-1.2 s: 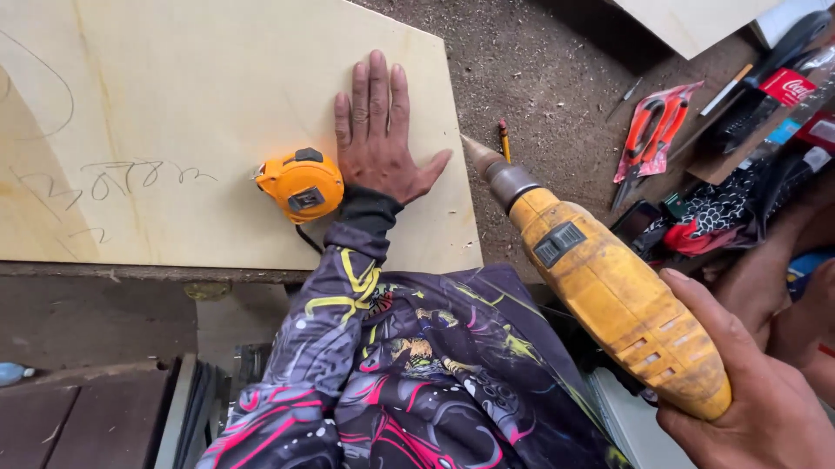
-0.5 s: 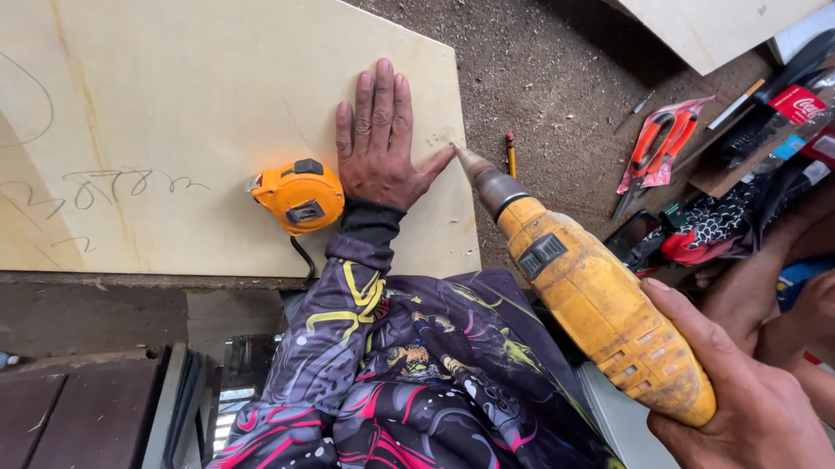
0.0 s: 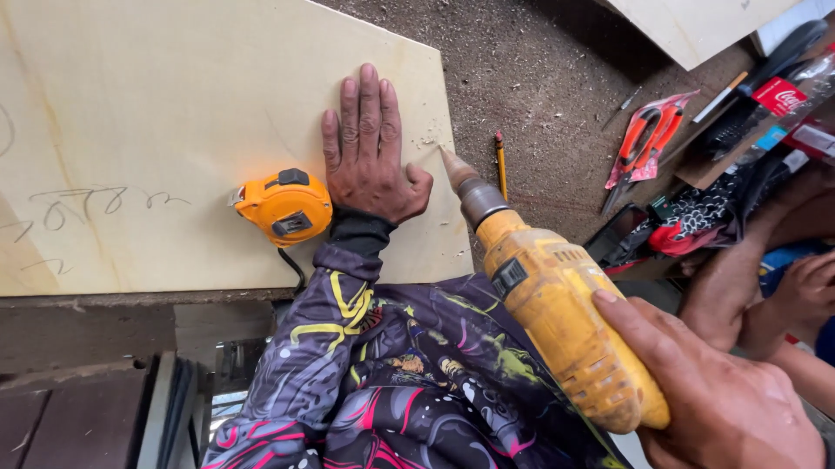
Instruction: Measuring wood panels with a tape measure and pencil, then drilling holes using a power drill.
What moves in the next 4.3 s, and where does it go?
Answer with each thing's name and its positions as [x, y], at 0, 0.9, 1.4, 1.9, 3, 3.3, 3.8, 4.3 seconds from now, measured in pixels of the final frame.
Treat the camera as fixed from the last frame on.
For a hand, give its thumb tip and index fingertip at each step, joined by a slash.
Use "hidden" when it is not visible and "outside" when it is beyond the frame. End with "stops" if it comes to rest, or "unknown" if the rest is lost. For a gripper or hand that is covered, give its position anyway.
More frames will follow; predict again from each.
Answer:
yellow power drill: [555, 302] [545, 299] [531, 292] [657, 257] [605, 223] [612, 221] [596, 152] [606, 156]
orange tape measure: [287, 207] [287, 207] [287, 207] [287, 207] [534, 218] [549, 235] stops
left hand: [416, 164]/[383, 84] [394, 148]/[385, 84] [382, 145]/[384, 86] [411, 163]/[410, 93] [536, 227]/[550, 170] [521, 239]/[509, 186] [475, 244]/[462, 208] [182, 292]/[144, 295]
right hand: [645, 414]/[610, 298] [617, 422]/[599, 295] [603, 423]/[578, 285] [677, 346]/[654, 278] [587, 266]/[581, 240] [599, 268]/[584, 246] [601, 210]/[583, 171] [615, 197]/[620, 183]

